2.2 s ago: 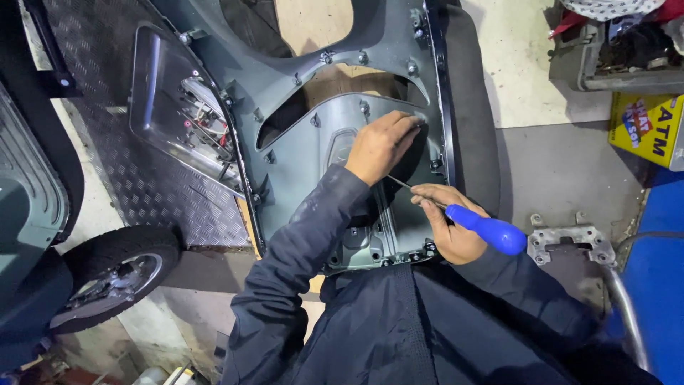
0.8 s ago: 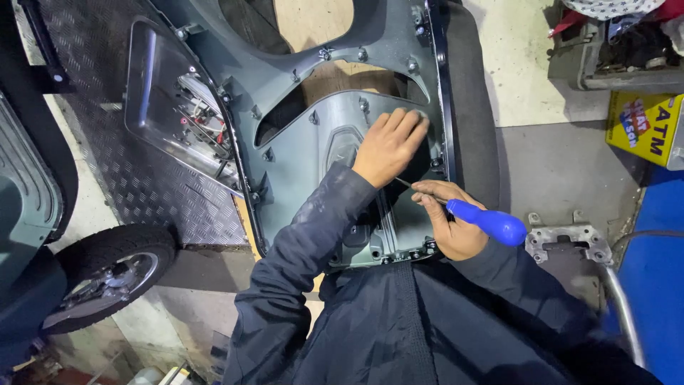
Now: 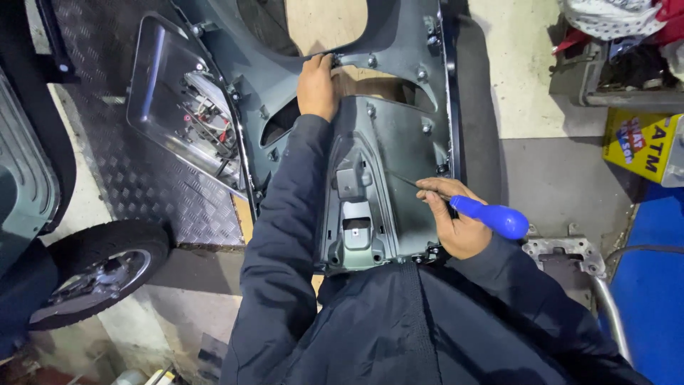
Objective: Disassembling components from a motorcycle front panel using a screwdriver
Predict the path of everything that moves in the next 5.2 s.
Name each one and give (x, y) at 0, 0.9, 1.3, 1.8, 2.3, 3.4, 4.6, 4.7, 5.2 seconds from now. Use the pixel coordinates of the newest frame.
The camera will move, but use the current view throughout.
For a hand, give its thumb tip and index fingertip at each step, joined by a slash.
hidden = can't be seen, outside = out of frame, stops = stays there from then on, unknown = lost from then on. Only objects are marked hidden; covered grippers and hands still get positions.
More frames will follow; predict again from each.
blue-handled screwdriver: (468, 206) (463, 202) (445, 190) (445, 185) stops
left hand: (338, 73)/(330, 55) (308, 97)/(311, 89) (312, 133)/(311, 128) (316, 129)/(317, 126) (321, 126)/(318, 123) (324, 121)/(317, 118) (325, 120)/(319, 121) (326, 125)/(313, 125) (318, 82)/(313, 90)
right hand: (428, 192)/(421, 184) (420, 183)/(411, 178) (401, 175)/(400, 171) (401, 172)/(404, 170) (402, 171)/(404, 169) (404, 170)/(403, 168) (403, 171)/(404, 167) (403, 171)/(404, 167) (410, 171)/(402, 176)

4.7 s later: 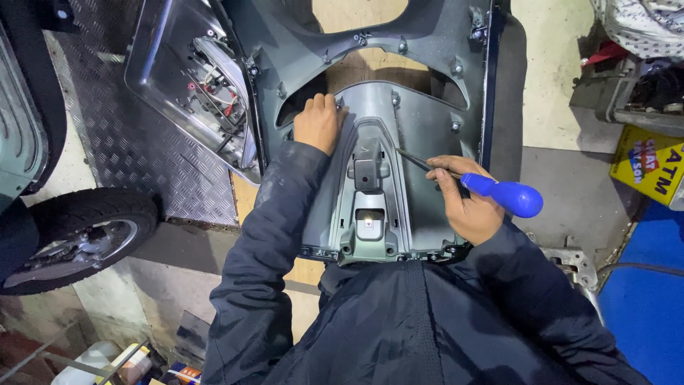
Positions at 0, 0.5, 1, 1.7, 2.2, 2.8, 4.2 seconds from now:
left hand: (344, 110)/(330, 107) (342, 63)/(335, 71) (357, 38)/(354, 46) (283, 140)/(281, 136) (282, 138)/(286, 132) (281, 136)/(281, 130) (289, 141)/(275, 134)

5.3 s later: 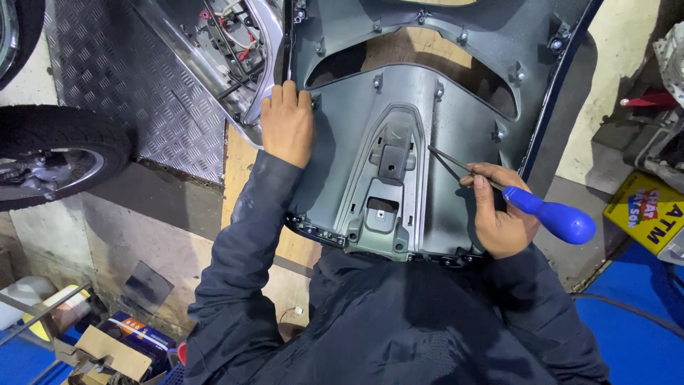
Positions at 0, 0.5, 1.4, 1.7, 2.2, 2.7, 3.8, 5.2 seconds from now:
blue-handled screwdriver: (520, 198) (520, 199) (520, 198) (521, 198) (519, 198) (518, 199) (515, 200) (443, 59)
left hand: (306, 98)/(303, 103) (313, 99)/(307, 105) (314, 100)/(306, 106) (373, 92)/(374, 97) (403, 30)/(409, 22) (399, 31)/(414, 23) (380, 22)/(391, 3) (372, 22)/(374, 15)
right hand: (470, 173)/(476, 171) (474, 172)/(474, 171) (472, 172)/(476, 172) (473, 172)/(476, 169) (482, 176)/(470, 178) (482, 176)/(468, 179) (480, 176)/(469, 178) (436, 72)/(448, 93)

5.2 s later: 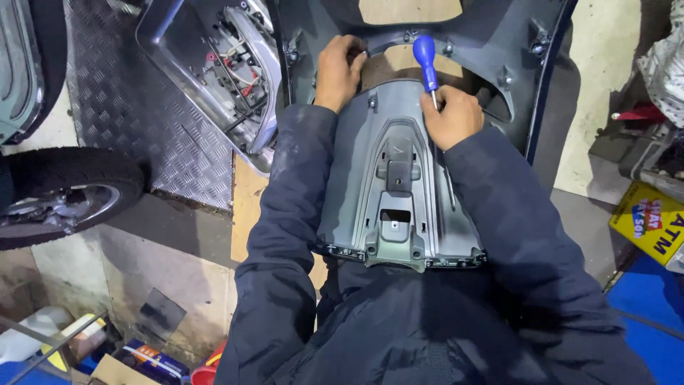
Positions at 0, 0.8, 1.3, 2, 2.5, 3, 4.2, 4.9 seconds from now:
blue-handled screwdriver: (431, 83) (414, 104) (414, 103) (415, 104) (411, 102) (456, 76) (527, 137) (531, 137)
left hand: (362, 53)/(363, 47) (365, 60)/(362, 53) (359, 61)/(362, 56) (353, 57)/(359, 59) (360, 58)/(363, 57) (361, 55)/(364, 55) (404, 46)/(404, 45) (408, 60)/(416, 56)
right hand: (425, 96)/(439, 114) (411, 119)/(427, 129) (410, 119)/(426, 127) (411, 119)/(426, 127) (409, 113)/(425, 130) (451, 112)/(433, 108) (489, 102)/(484, 93) (480, 105)/(479, 99)

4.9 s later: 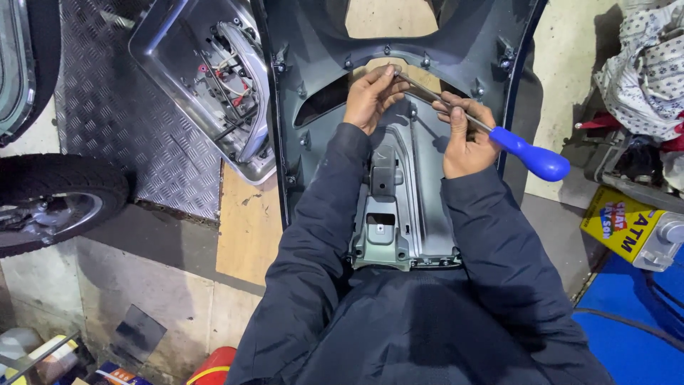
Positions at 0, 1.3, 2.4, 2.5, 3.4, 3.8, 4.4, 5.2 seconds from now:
blue-handled screwdriver: (501, 137) (425, 113) (408, 103) (411, 106) (454, 95) (500, 104) (491, 104) (494, 72)
left hand: (391, 72)/(398, 68) (398, 64)/(403, 55) (395, 53)/(401, 62) (394, 52)/(401, 63) (390, 64)/(373, 50) (395, 50)/(385, 46) (370, 46)/(361, 37) (297, 94)/(294, 78)
right hand: (456, 108)/(455, 104) (398, 88)/(393, 82) (379, 82)/(384, 77) (374, 80)/(376, 77) (419, 59)/(421, 60) (463, 76)/(460, 74) (455, 83)/(452, 79) (477, 80)/(464, 109)

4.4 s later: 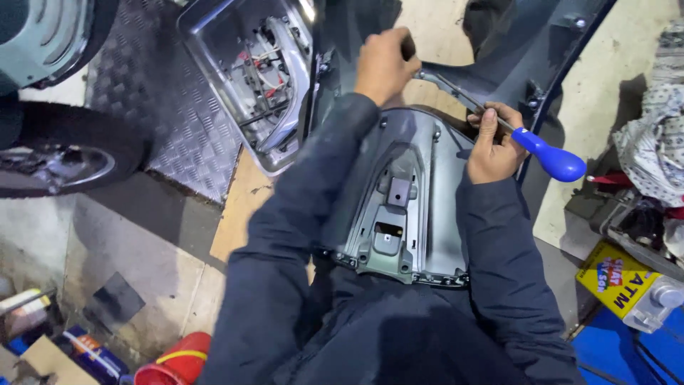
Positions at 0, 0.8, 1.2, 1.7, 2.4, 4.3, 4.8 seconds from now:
blue-handled screwdriver: (522, 137) (528, 109) (522, 108) (517, 107) (514, 105) (552, 244) (543, 291)
left hand: (414, 63)/(407, 53) (335, 94)/(336, 79) (341, 93)/(335, 92) (339, 94)/(343, 93) (344, 93)/(325, 96) unknown
right hand: (492, 111)/(488, 107) (511, 113)/(492, 138) (506, 112)/(486, 135) (504, 106)/(480, 135) (498, 110)/(479, 136) (591, 282)/(576, 258) (547, 299)/(545, 275)

